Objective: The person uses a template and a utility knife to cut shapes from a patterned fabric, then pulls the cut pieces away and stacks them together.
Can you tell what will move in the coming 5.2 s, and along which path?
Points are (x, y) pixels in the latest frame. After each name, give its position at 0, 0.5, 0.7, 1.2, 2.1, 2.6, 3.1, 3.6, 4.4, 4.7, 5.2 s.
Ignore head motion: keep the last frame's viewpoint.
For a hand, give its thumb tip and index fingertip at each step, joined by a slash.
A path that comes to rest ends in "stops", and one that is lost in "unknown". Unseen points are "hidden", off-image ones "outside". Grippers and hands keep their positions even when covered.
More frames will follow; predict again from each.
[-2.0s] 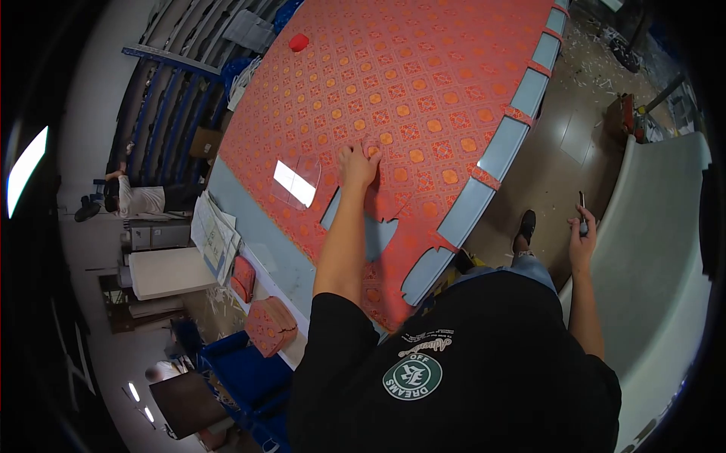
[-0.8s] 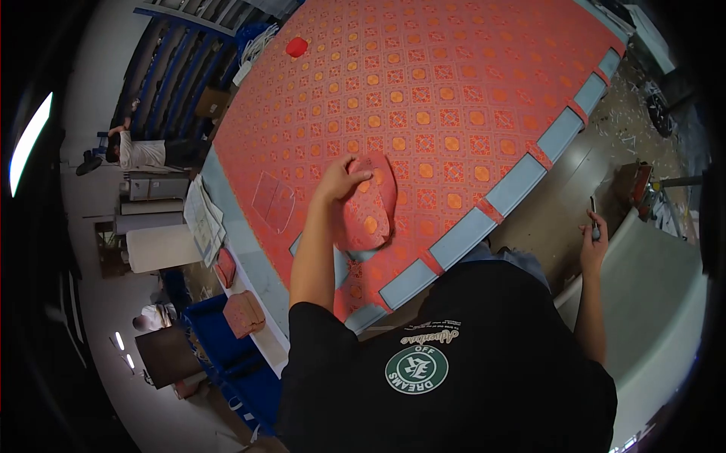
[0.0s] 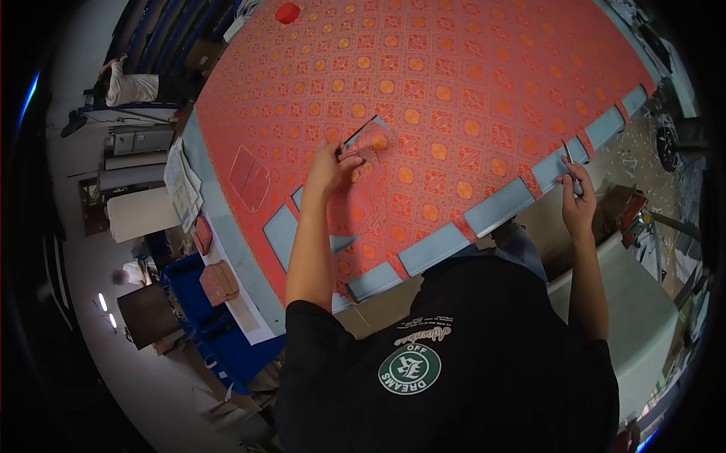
utility knife: (573, 173) (632, 175) (637, 178) (641, 183) (614, 161) (647, 130) (653, 116) (661, 137) (655, 152) stops
stack of cut red patterned fabric pieces: (361, 187) (422, 190) (439, 154) (453, 139) (439, 130) (459, 126) (583, 93) (520, 97) (561, 88) (581, 66) (557, 77)
left hand: (359, 158)/(342, 154) (432, 133)/(415, 112) (441, 94)/(426, 74) (455, 103)/(435, 62) (433, 87)/(414, 88) (436, 70)/(427, 87) (555, 25)/(539, 41) (493, 45)/(476, 46) (534, 35)/(524, 42) (560, 14)/(544, 15) (540, 32)/(515, 21)
right hand: (568, 177)/(567, 164) (625, 180)/(626, 167) (631, 181)/(632, 169) (635, 188)/(637, 176) (605, 164)/(602, 151) (638, 135)/(636, 123) (647, 117)/(645, 107) (653, 136)/(652, 125) (647, 153)/(647, 142) (653, 150)/(652, 138) (653, 155)/(652, 144)

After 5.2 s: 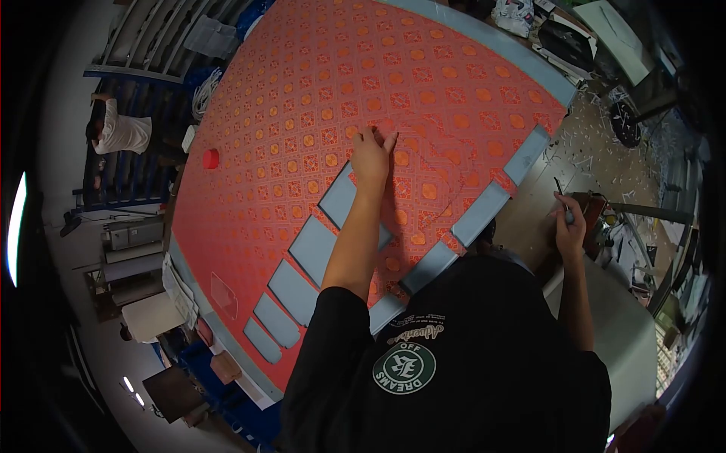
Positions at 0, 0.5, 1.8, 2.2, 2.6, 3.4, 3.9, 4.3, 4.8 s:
utility knife: (564, 203) (550, 202) (584, 113) (599, 128) (584, 123) (534, 89) (528, 93) stops
stack of cut red patterned fabric pieces: (422, 176) (426, 175) (531, 81) (473, 122) (473, 121) (463, 108) (424, 184) (398, 235) (399, 248)
left hand: (395, 134)/(370, 132) (398, 132)/(377, 129) (486, 21)/(474, 31) (440, 72)/(421, 71) (437, 72)/(421, 73) (441, 76)/(416, 89) (354, 210)/(368, 232) (321, 242)/(339, 250) (343, 263)/(359, 266)
right hand: (560, 207)/(558, 194) (547, 205)/(542, 194) (579, 121)/(577, 107) (593, 133)/(590, 121) (579, 129)/(575, 116) (535, 101)/(527, 88) (502, 136)/(487, 118) (490, 164)/(467, 146) (412, 208)/(399, 208)

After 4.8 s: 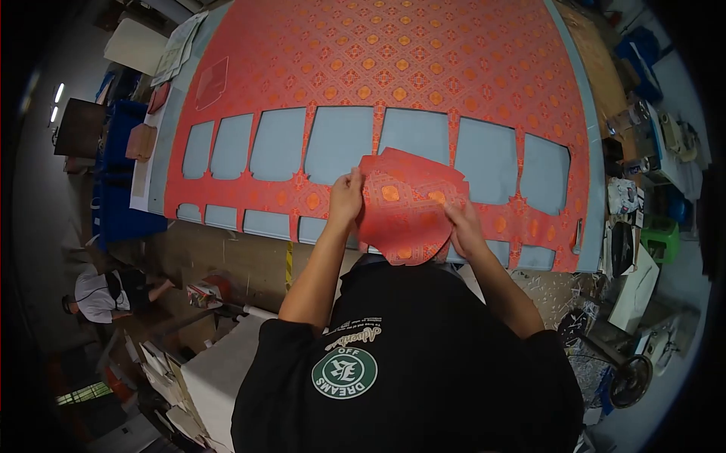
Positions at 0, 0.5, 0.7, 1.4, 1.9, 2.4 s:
stack of cut red patterned fabric pieces: (408, 207) (391, 155) (396, 160) (412, 160) (419, 164) (380, 210)
left hand: (355, 166)/(358, 182) (358, 170)/(344, 155) (370, 174)/(354, 158) (389, 170)/(378, 156) (394, 175)/(388, 160) (350, 222)/(342, 199)
right hand: (457, 197)/(444, 185) (427, 180)/(437, 154) (434, 170)/(443, 147) (446, 174)/(447, 158) (448, 179)/(447, 164) (417, 209)/(410, 189)

